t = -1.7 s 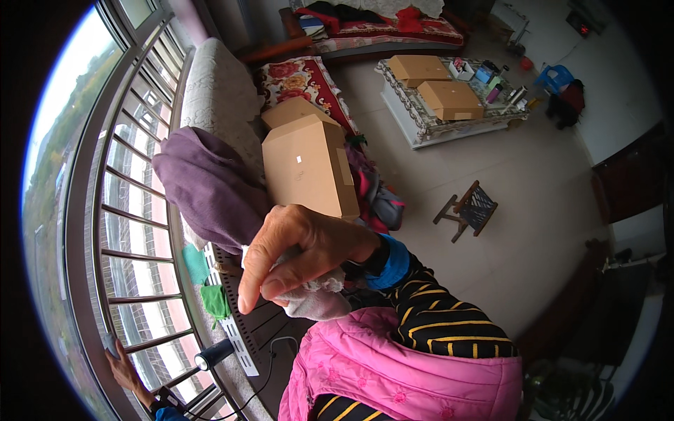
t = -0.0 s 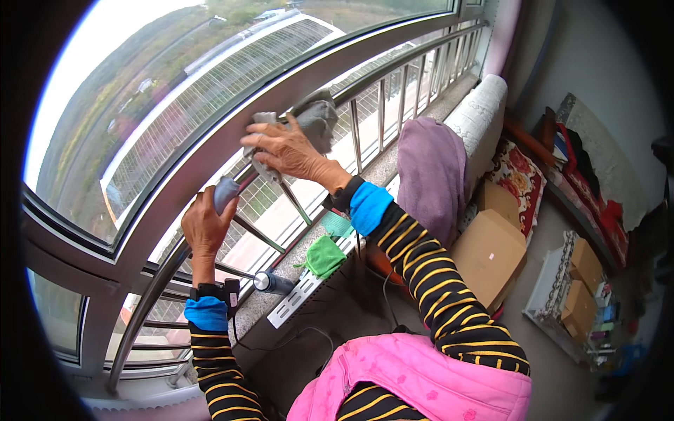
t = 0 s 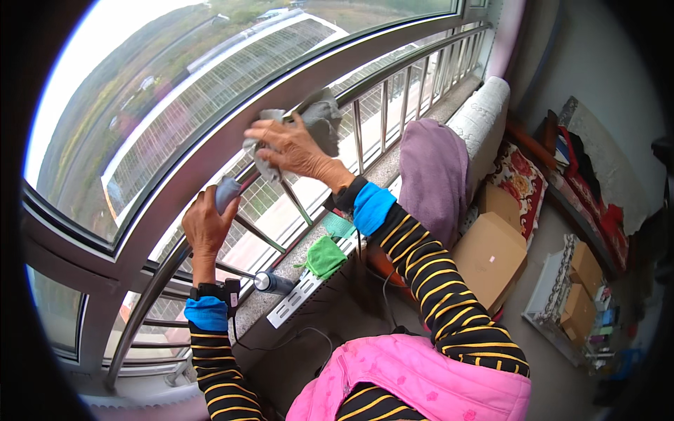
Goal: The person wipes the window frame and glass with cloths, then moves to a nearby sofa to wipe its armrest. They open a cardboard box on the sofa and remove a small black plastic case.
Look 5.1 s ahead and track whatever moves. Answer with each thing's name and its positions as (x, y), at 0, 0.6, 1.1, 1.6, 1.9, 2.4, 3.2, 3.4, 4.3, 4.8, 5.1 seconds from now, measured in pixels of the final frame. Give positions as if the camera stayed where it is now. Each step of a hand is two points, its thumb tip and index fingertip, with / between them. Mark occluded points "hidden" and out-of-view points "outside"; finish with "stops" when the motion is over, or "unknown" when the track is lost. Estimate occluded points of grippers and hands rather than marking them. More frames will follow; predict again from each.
light gray cleaning cloth: (307, 123) (350, 87) (296, 214) (485, 307) (482, 343) (470, 382) (490, 386) (494, 388) (490, 387) (490, 392) (490, 400)
folded light blue cloth: (226, 193) (226, 194) (213, 192) (211, 176) (218, 169) (224, 158) (222, 156) (221, 155) (225, 148) (232, 147) (223, 138)
left hand: (236, 200)/(215, 190) (236, 201)/(215, 191) (220, 196)/(203, 186) (219, 181)/(201, 170) (223, 174)/(205, 164) (230, 167)/(211, 155) (225, 168)/(209, 148) (222, 169)/(208, 149) (223, 161)/(211, 146) (229, 154)/(222, 134) (226, 147)/(217, 132)
right hand: (261, 156)/(251, 135) (327, 89)/(337, 77) (301, 191)/(292, 180) (505, 294)/(491, 284) (503, 336)/(497, 325) (491, 375)/(486, 368) (506, 381)/(502, 375) (510, 382)/(508, 374) (506, 379)/(502, 374) (507, 387)/(504, 380) (507, 395)/(505, 388)

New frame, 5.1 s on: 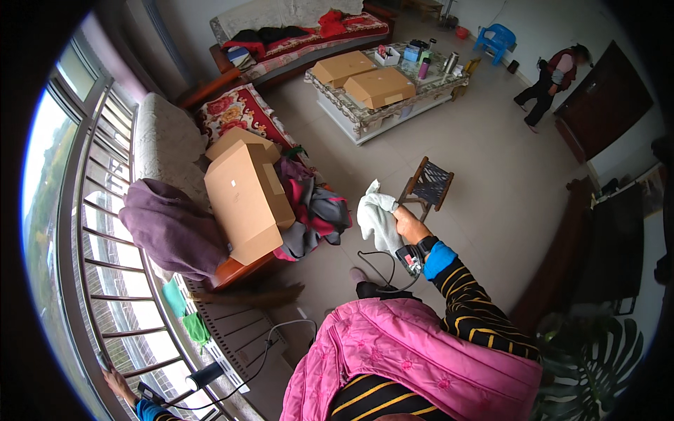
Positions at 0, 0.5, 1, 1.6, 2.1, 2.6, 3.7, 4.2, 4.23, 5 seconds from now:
light gray cleaning cloth: (378, 217) (376, 219) (356, 222) (344, 231) (327, 246) (244, 235) (88, 302) (93, 224) (93, 225) (58, 281)
folded light blue cloth: (103, 361) (105, 359) (104, 358) (104, 354) (103, 348) (104, 344) (112, 360) (111, 359) (112, 359) (110, 353)
left hand: (107, 362)/(100, 363) (109, 360)/(99, 362) (111, 361)/(100, 362) (110, 355)/(101, 357) (111, 349)/(103, 355) stops
right hand: (379, 197)/(370, 197) (376, 200)/(369, 200) (353, 201)/(348, 206) (340, 210)/(335, 213) (322, 225)/(316, 227) (232, 216)/(228, 218) (83, 295)/(78, 298) (82, 214)/(78, 217) (82, 217)/(78, 219) (61, 291)/(51, 271)

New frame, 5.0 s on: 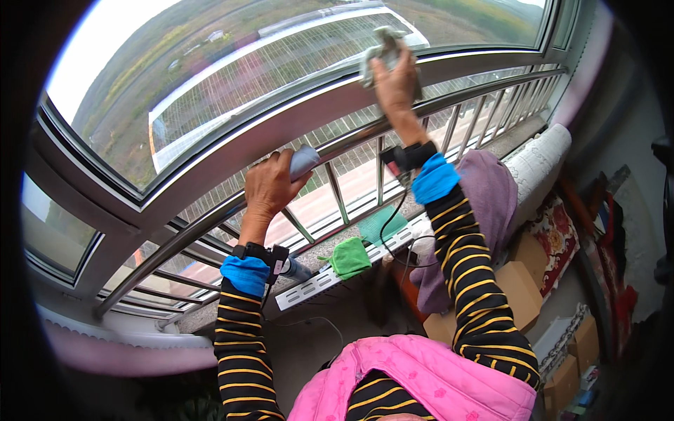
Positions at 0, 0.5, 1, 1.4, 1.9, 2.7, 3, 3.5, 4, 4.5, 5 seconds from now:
light gray cleaning cloth: (385, 55) (261, 120) (456, 66) (439, 86) (317, 159) (426, 288) (438, 313) (445, 356) (487, 362) (503, 350) (479, 288)
folded light blue cloth: (303, 161) (303, 165) (300, 163) (298, 162) (286, 158) (293, 139) (297, 137) (297, 122) (296, 128) (302, 143) (305, 147)
left hand: (309, 174)/(291, 158) (308, 173)/(293, 156) (306, 174)/(289, 156) (302, 175)/(288, 154) (294, 165)/(280, 147) (300, 151)/(284, 133) (302, 148)/(288, 127) (301, 135)/(290, 111) (300, 139)/(289, 118) (306, 153)/(291, 137) (307, 159)/(292, 140)
right hand: (371, 60)/(395, 40) (263, 129)/(247, 109) (463, 58)/(470, 44) (438, 81)/(450, 69) (329, 162)/(324, 140) (450, 266)/(438, 253) (465, 310)/(456, 297) (479, 365)/(478, 346) (504, 372)/(503, 352) (527, 367)/(524, 346) (492, 295)/(496, 265)

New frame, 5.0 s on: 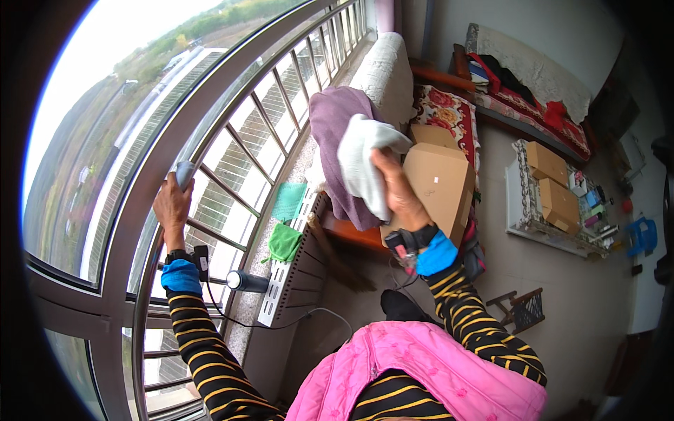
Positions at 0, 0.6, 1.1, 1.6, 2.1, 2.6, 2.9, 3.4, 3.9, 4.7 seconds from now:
light gray cleaning cloth: (365, 158) (195, 148) (278, 56) (222, 114) (283, 172) (425, 237) (413, 244) (445, 244) (509, 239) (539, 248)
folded light blue cloth: (184, 174) (183, 186) (180, 192) (174, 197) (174, 185) (176, 175) (177, 173) (174, 179) (345, 237) (434, 263)
left hand: (190, 181)/(173, 176) (189, 190)/(172, 182) (187, 195)/(170, 185) (180, 199)/(165, 189) (180, 187)/(165, 182) (183, 179)/(167, 177) (183, 179)/(166, 174) (181, 181)/(167, 171) (337, 238)/(334, 237) (433, 256)/(429, 256)
right hand: (376, 151)/(365, 135) (195, 169)/(186, 161) (268, 62)/(265, 55) (220, 132)/(214, 127) (288, 171)/(272, 162) (437, 227)/(424, 214) (427, 236)/(411, 225) (459, 236)/(442, 224) (521, 230)/(508, 220) (551, 241)/(543, 235)

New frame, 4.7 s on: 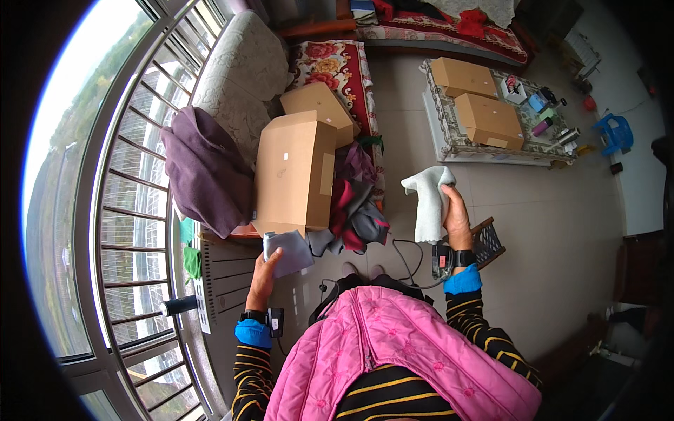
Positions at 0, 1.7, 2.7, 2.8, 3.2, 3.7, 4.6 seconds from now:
light gray cleaning cloth: (430, 198) (474, 112) (403, 33) (392, 28) (377, 11) (370, 13) (357, 33)
folded light blue cloth: (288, 253) (390, 154) (342, 98) (342, 93) (348, 68) (332, 73) (360, 53)
left hand: (278, 249)/(285, 245) (380, 149)/(383, 154) (338, 95)/(337, 99) (337, 90)/(334, 94) (344, 65)/(340, 71) (327, 70)/(326, 78) (355, 51)/(355, 58)
right hand: (445, 185)/(434, 179) (481, 104)/(474, 99) (407, 27)/(402, 24) (395, 22)/(390, 20) (380, 6)/(375, 6) (373, 8)/(368, 9) (353, 35)/(354, 35)

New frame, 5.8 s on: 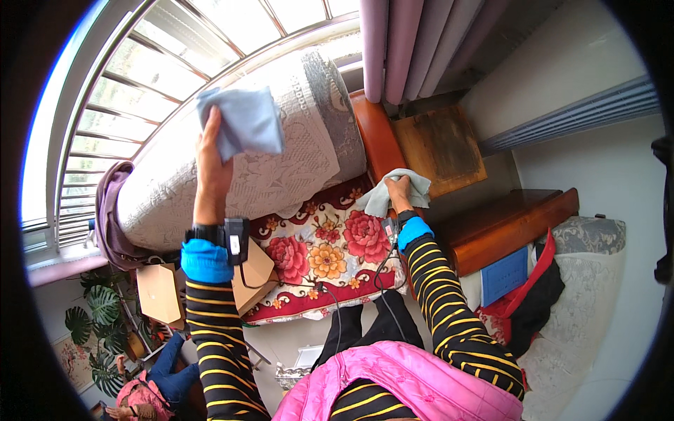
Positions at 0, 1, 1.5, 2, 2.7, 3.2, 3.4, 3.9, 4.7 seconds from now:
light gray cleaning cloth: (396, 189) (367, 96) (390, 185) (404, 257) (453, 237) (470, 173) (463, 151) (421, 162) (465, 126)
folded light blue cloth: (242, 121) (250, 119) (247, 115) (241, 106) (242, 105) (244, 117) (249, 116) (242, 121) (231, 126)
left hand: (213, 114)/(221, 111) (236, 99)/(243, 105) (235, 95)/(242, 101) (231, 90)/(235, 91) (232, 91)/(238, 92) (231, 98)/(228, 104) (235, 95)/(235, 102) (231, 101)/(232, 108) (217, 108)/(220, 106)
right hand: (384, 178)/(397, 177) (352, 104)/(349, 93) (388, 213)/(383, 203) (405, 279)/(400, 272) (468, 237)/(471, 226) (474, 172)/(485, 171) (460, 148)/(472, 143) (417, 169)/(414, 157) (456, 125)/(461, 115)

